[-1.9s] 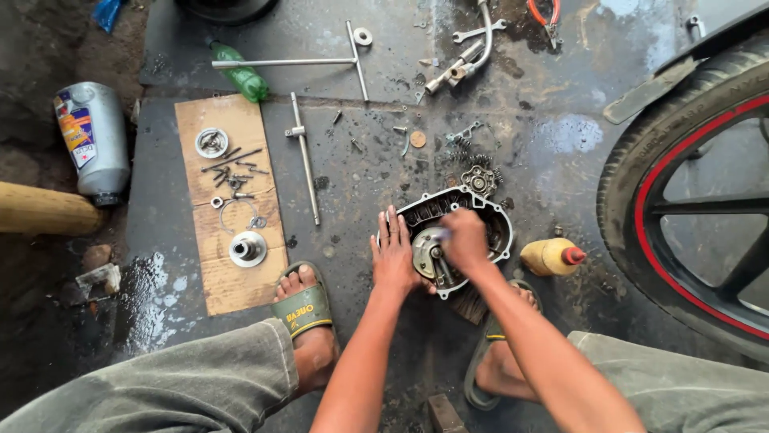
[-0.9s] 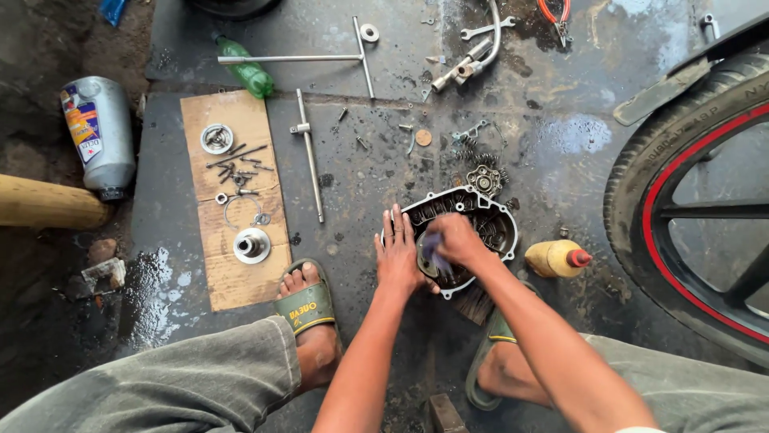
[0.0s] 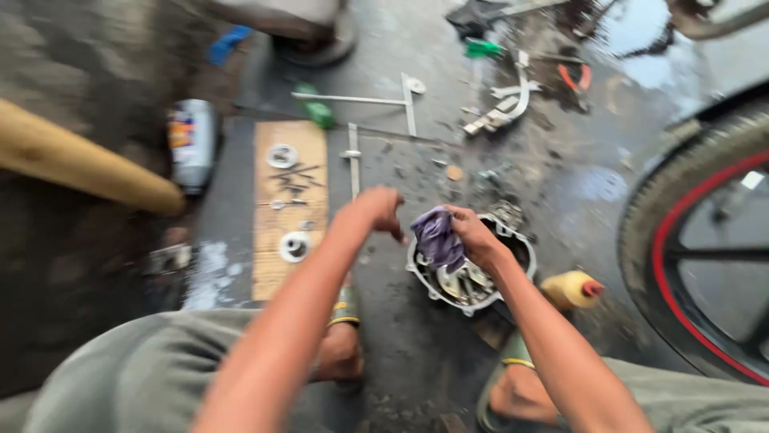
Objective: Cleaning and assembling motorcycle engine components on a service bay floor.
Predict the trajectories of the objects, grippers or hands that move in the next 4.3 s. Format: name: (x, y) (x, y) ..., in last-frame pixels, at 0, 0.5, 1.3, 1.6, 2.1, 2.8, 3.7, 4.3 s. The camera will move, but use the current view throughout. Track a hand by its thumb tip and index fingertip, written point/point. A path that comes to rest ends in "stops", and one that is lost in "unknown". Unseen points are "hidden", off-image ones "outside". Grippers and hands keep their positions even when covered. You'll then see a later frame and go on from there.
purple cleaning rag: (437, 237) (390, 192) (389, 123) (406, 110) (455, 32) (439, 102) (525, 177) (507, 184)
left hand: (399, 247)/(396, 212) (360, 177)/(357, 164) (334, 66)/(324, 68) (342, 46)/(332, 49) (341, 42)/(353, 23) (381, 110)/(384, 109) (592, 134)/(565, 101) (590, 234)/(564, 188)
right hand: (439, 222)/(432, 221) (406, 178)/(398, 171) (442, 98)/(442, 95) (478, 51)/(482, 46) (527, 99)/(530, 94) (457, 133)/(458, 130) (544, 186)/(534, 168) (508, 210)/(501, 195)

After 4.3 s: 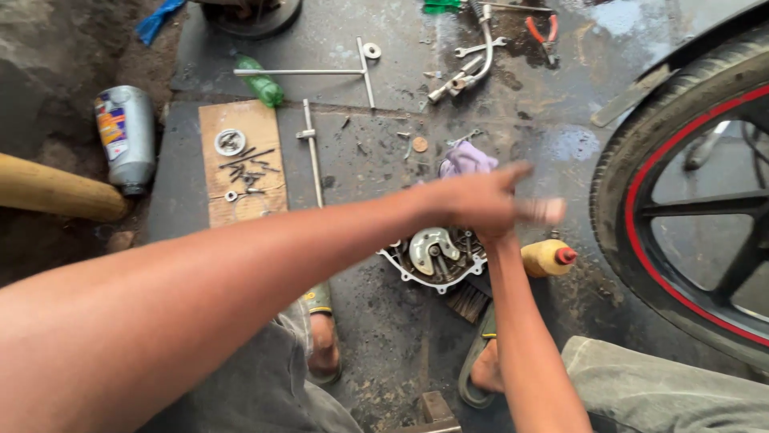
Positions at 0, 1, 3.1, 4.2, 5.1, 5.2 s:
purple cleaning rag: (469, 161) (433, 206) (435, 221) (454, 216) (455, 225) (452, 227)
left hand: (551, 211)/(523, 161) (394, 240)/(387, 219) (399, 251)/(392, 235) (430, 293)/(391, 223) stops
right hand: (472, 188)/(464, 173) (422, 238)/(420, 232) (421, 237)/(418, 225) (426, 226)/(420, 217) (411, 224)/(410, 214) (411, 226)/(407, 217)

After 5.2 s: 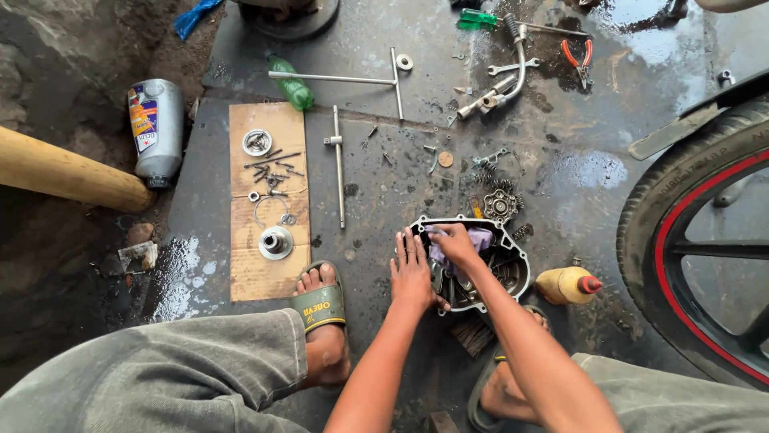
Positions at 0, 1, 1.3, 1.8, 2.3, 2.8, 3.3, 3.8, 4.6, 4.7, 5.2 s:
purple cleaning rag: (471, 242) (484, 237) (488, 236) (476, 240) (476, 240) (475, 242) (478, 239) (477, 238) (471, 241) (471, 242) (470, 248)
left hand: (446, 310)/(412, 235) (443, 300)/(402, 228) (434, 301)/(404, 229) stops
right hand: (430, 236)/(426, 226) (444, 246)/(428, 233) (448, 247)/(431, 239) (437, 265)/(429, 256) (434, 267)/(428, 259) (428, 256)/(432, 247) (431, 253)/(433, 247) (434, 259)/(429, 255) (431, 258)/(428, 250) (430, 259)/(427, 251) (432, 270)/(427, 257)

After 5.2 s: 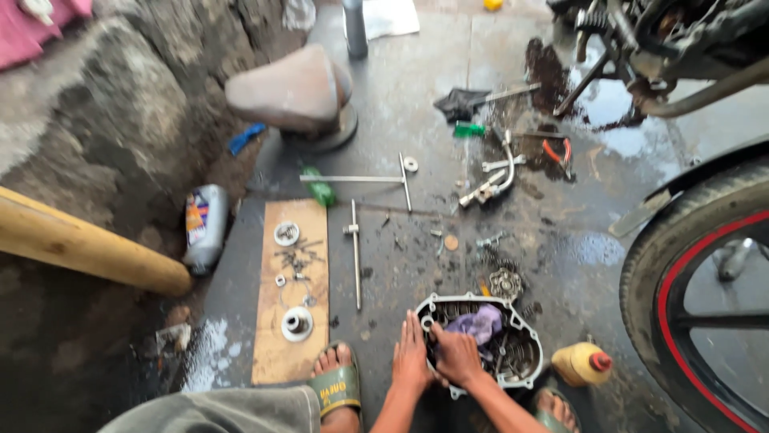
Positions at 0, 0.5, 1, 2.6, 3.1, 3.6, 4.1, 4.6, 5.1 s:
purple cleaning rag: (476, 325) (477, 330) (477, 327) (484, 333) (483, 325) (487, 319) (531, 287) (516, 315) (517, 314)
left hand: (442, 382)/(410, 311) (442, 381)/(411, 312) (434, 359)/(412, 310) unknown
right hand: (441, 349)/(434, 335) (441, 348)/(434, 331) (443, 345)/(436, 329) (448, 348)/(438, 326) (449, 340)/(452, 325) (496, 297)/(503, 288) (533, 274)/(538, 266) (467, 316)/(466, 308) (450, 311)/(449, 304)

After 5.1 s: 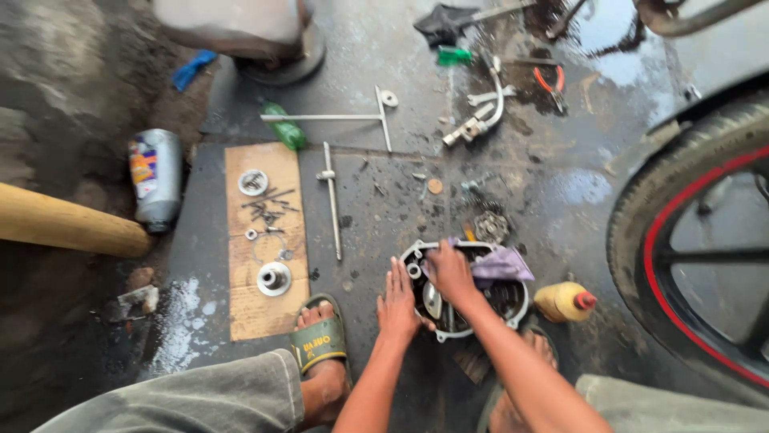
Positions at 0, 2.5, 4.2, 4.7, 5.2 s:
purple cleaning rag: (497, 265) (502, 277) (504, 267) (502, 276) (500, 286)
right hand: (430, 265)/(429, 258) (464, 281)/(462, 260) (464, 270)/(464, 249) unknown

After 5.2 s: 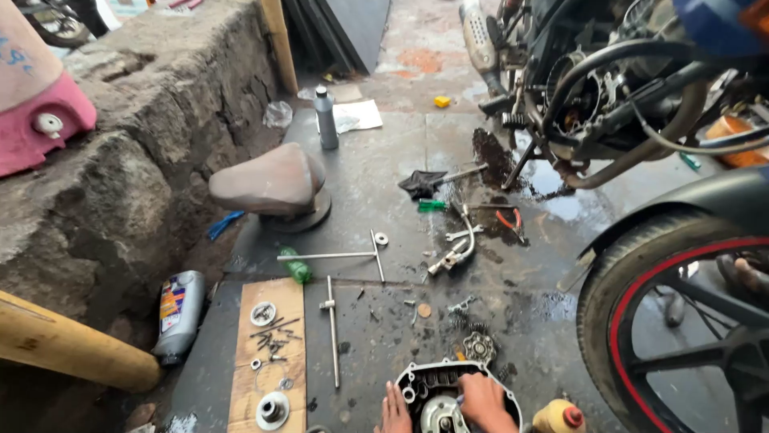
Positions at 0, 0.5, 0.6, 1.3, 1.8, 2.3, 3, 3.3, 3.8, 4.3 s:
purple cleaning rag: (491, 391) (490, 402) (497, 382) (478, 394) (484, 405) (492, 411) (487, 401) (493, 398) (494, 415) outside
metal engine clutch cover: (454, 401) (460, 412) (463, 413) (461, 405) (466, 412) (459, 414) (465, 406) (462, 410) stops
left hand: (404, 411)/(397, 386) outside/(397, 388) outside/(396, 388) outside/(396, 374) outside/(398, 375) outside/(394, 383) outside/(400, 372) outside/(396, 379) outside/(399, 375) outside/(399, 374)
right hand: (464, 401)/(461, 391) (491, 391)/(491, 378) (503, 377)/(502, 363) (487, 409)/(477, 393) (472, 410)/(482, 396) (465, 419)/(459, 395) (492, 408)/(490, 395) (504, 406)/(491, 389) outside/(500, 426) outside/(457, 432)

